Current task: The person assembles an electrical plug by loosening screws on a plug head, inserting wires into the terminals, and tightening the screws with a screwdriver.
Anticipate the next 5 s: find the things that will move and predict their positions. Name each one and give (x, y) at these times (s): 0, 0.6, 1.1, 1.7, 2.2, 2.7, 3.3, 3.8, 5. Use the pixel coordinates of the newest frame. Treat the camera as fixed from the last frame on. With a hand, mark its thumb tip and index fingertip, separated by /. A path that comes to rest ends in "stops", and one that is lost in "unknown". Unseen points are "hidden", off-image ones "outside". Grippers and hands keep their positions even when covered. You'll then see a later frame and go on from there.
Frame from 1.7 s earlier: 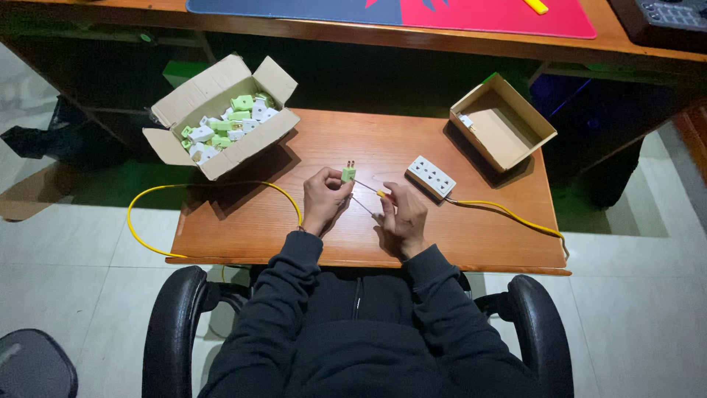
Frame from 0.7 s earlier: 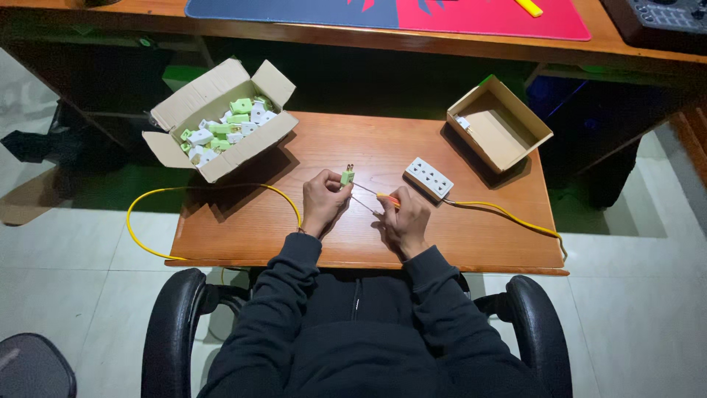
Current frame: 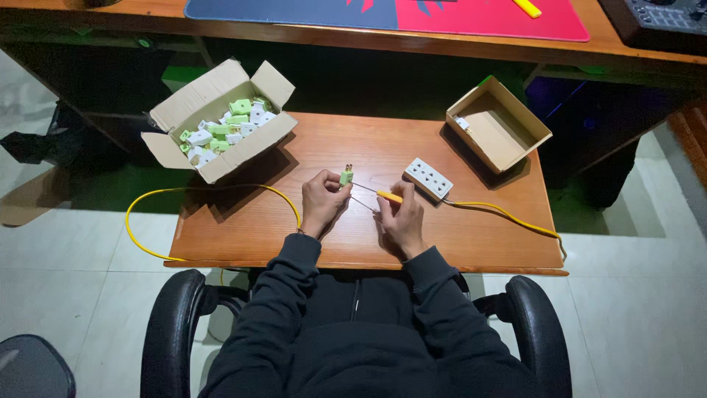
yellow and red screwdriver: (378, 192) (379, 193) (380, 193) (380, 192) (380, 193) (379, 191) (381, 193) (380, 193) (370, 172)
right hand: (376, 196)/(392, 191) (379, 193)/(394, 194) (381, 192)/(392, 186) (379, 194)/(394, 188) (383, 192)/(394, 194) (382, 192)/(392, 191) (383, 192)/(391, 192) (381, 192)/(394, 195) (368, 183)/(374, 169)

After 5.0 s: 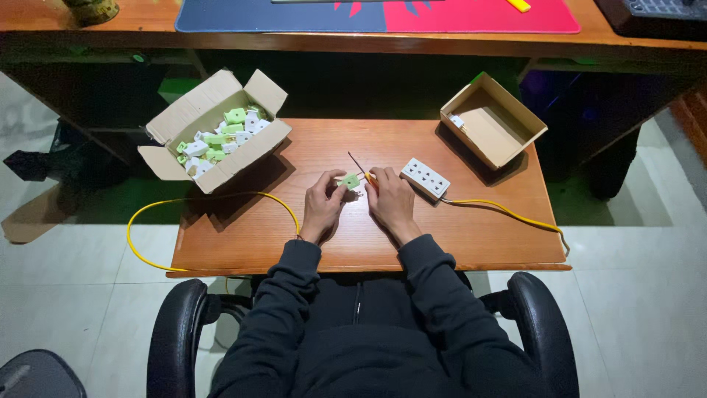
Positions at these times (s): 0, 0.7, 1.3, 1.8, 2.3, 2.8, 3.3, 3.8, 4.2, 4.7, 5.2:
green plug: (350, 180) (354, 188) (474, 109) (473, 134) (474, 136) stops
yellow and red screwdriver: (367, 175) (368, 175) (368, 175) (368, 175) (368, 175) (368, 175) (368, 175) (368, 175) (368, 175) (386, 183) (384, 187)
white plug body: hidden hidden hidden hidden hidden hidden hidden hidden (277, 102) (351, 178) (344, 172)
left hand: (345, 187)/(346, 172) (349, 189)/(352, 179) (352, 190)/(351, 172) (351, 190)/(350, 171) (350, 190)/(350, 171) (363, 208)/(364, 192) (296, 142)/(300, 130) (252, 121)/(251, 106) (282, 112)/(279, 97) (353, 181)/(351, 166) (334, 174)/(339, 158)
right hand: (366, 186)/(371, 171) (360, 196)/(358, 179) (479, 117)/(484, 107) (480, 135)/(481, 131) (486, 137)/(485, 138) (473, 124)/(477, 118) (381, 217)/(368, 191) (371, 225)/(361, 196) (370, 222)/(361, 196) (383, 207)/(383, 205) (392, 213)/(387, 209)

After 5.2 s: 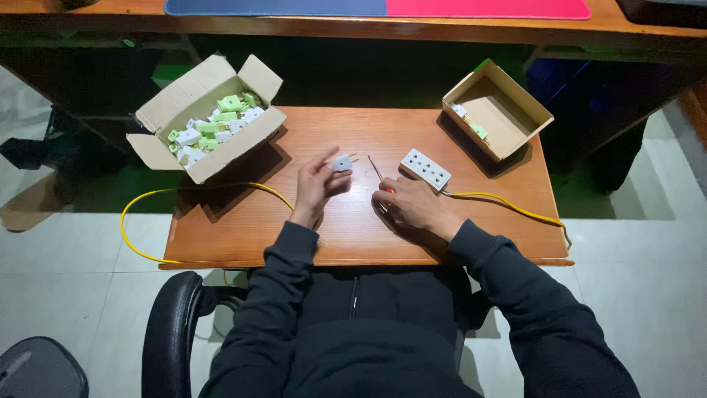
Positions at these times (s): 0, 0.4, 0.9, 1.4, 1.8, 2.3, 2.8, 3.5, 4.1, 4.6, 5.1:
white plug body: (341, 164) (294, 220) (308, 143) (333, 179) (344, 170) (354, 173) (353, 174) (351, 172) (360, 179) stops
left hand: (331, 166)/(336, 149) (288, 210)/(302, 213) (303, 143)/(309, 132) (336, 187)/(333, 165) (339, 172)/(341, 164) (348, 178)/(348, 167) (350, 182)/(351, 165) (352, 181)/(350, 173) (361, 187)/(360, 183) stops
right hand: (390, 207)/(385, 202) (389, 203)/(383, 199) (386, 205)/(379, 198) (384, 201)/(377, 193) (377, 191)/(371, 176) (382, 181)/(383, 173) (383, 184)/(384, 179) (382, 185)/(381, 182) (382, 180)/(390, 176) (382, 180)/(382, 176) (380, 185)/(387, 173)

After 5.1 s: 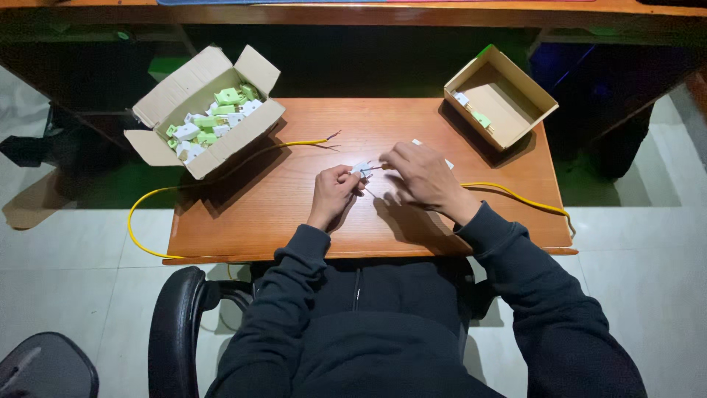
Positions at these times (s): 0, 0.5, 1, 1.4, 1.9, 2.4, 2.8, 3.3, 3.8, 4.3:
right hand: (381, 177)/(388, 165) (386, 170)/(382, 161) (386, 179)/(373, 154) (389, 174)/(375, 156) (389, 172)/(374, 155) (384, 176)/(373, 160) (382, 174)/(369, 159) (379, 179)/(373, 155) (385, 173)/(376, 157) (386, 176)/(370, 160)

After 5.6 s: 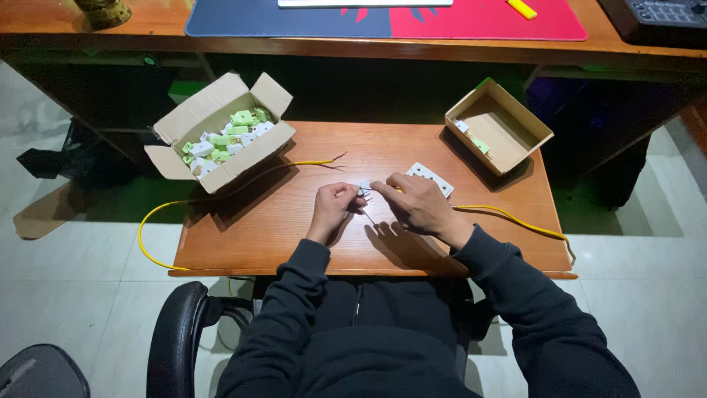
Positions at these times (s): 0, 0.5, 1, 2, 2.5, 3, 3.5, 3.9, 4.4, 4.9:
yellow and red screwdriver: (384, 191) (381, 208) (372, 198) (365, 183) (365, 183) (365, 183) (365, 183) (378, 195) (389, 191) (390, 181)
white plug body: (361, 187) (353, 179) (358, 181) (361, 194) (361, 193) (349, 194) (332, 190) (333, 191) (338, 192) (349, 198)
white plug cover: hidden hidden hidden hidden hidden (367, 184) (357, 202) stops
left hand: (360, 189)/(364, 192) (350, 181)/(356, 184) (355, 184)/(359, 187) (364, 205)/(363, 186) (366, 204)/(363, 186) (355, 202)/(349, 185) (338, 199)/(329, 179) (338, 199)/(329, 180) (343, 202)/(336, 182) (354, 205)/(351, 185)
right hand: (386, 193)/(375, 185) (389, 214)/(387, 212) (380, 208)/(381, 204) (368, 204)/(367, 191) (369, 200)/(368, 190) (370, 194)/(370, 179) (366, 206)/(365, 196) (388, 208)/(378, 183) (397, 202)/(394, 188) (369, 197)/(363, 193)

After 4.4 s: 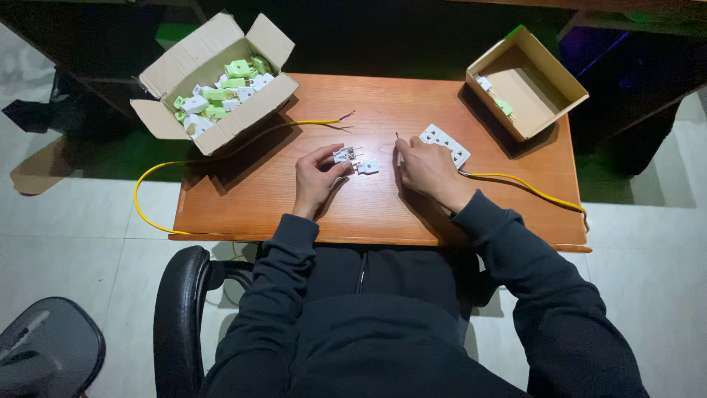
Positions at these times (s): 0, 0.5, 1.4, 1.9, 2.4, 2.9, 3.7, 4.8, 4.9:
metal plug pin: hidden hidden (374, 155) (372, 171) (369, 177) (367, 183) stops
metal plug pin: hidden hidden (373, 153) (367, 161) (368, 165) (360, 158) stops
left hand: (348, 165)/(341, 143) (361, 169)/(357, 147) (352, 164)/(345, 144) (369, 166)/(365, 144) (368, 167)/(367, 161) (362, 160)/(360, 150) stops
right hand: (406, 167)/(404, 151) (376, 160)/(370, 156) (384, 161)/(379, 158) (379, 168)/(379, 163) (393, 168)/(397, 157) (412, 162)/(401, 147) (397, 158)/(389, 158) (393, 145)/(391, 132) (406, 136)/(402, 127)

